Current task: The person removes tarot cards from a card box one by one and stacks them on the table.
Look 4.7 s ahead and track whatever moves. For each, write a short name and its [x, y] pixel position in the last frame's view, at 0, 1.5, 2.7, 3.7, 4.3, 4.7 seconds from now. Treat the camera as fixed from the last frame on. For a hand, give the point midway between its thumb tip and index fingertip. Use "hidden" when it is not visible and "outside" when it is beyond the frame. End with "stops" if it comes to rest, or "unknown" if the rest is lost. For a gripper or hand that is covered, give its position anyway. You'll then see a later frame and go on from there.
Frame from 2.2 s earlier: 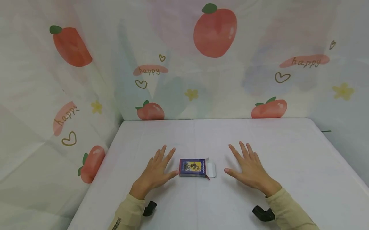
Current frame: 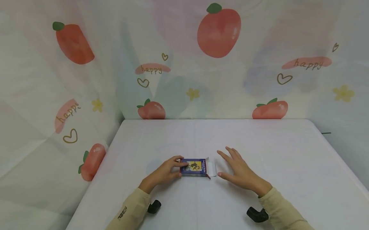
right hand: [224, 162] [213, 166] stops

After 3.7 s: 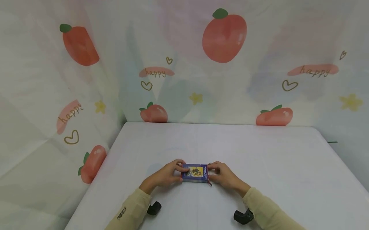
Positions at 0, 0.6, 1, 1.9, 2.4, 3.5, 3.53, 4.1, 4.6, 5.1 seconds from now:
right hand: [213, 172] [212, 172] [213, 172] [215, 171] [216, 173] [219, 175] [219, 175] [221, 174] stops

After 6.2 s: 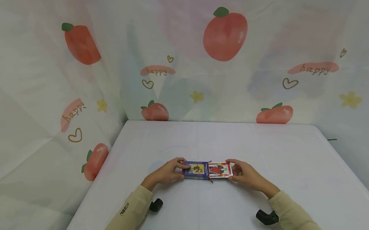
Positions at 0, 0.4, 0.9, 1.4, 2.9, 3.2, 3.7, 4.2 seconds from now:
red illustrated tarot card: [220, 170] [225, 168] [231, 170] [234, 162] [234, 158] stops
right hand: [233, 169] [238, 164] [242, 158] [247, 153] [242, 151] stops

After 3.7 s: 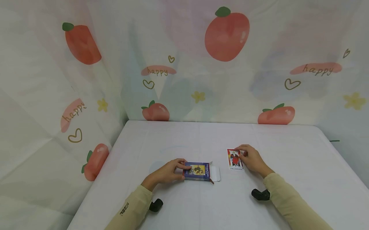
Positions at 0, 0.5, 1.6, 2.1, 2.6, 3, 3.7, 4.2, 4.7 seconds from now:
right hand: [244, 153] [244, 154] [238, 152] [229, 163] [221, 170] [221, 172] [219, 172] stops

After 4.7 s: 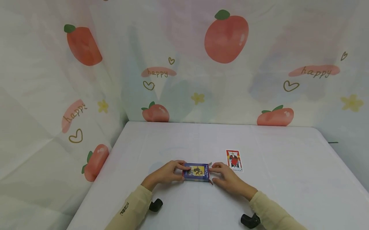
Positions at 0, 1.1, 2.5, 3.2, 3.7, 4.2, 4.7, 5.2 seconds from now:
white and yellow text card: hidden [213, 174] [216, 172] [219, 170] [223, 167] [227, 165] [230, 165] [235, 164]
right hand: [216, 174] [218, 175] [224, 171] [231, 170] [234, 164] [238, 160] [240, 158] [244, 155]

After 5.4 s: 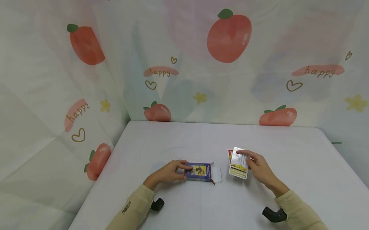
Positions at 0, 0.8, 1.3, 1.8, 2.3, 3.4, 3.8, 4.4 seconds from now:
right hand: [247, 154] [251, 153] [255, 153] [255, 153] [250, 153] [247, 158] stops

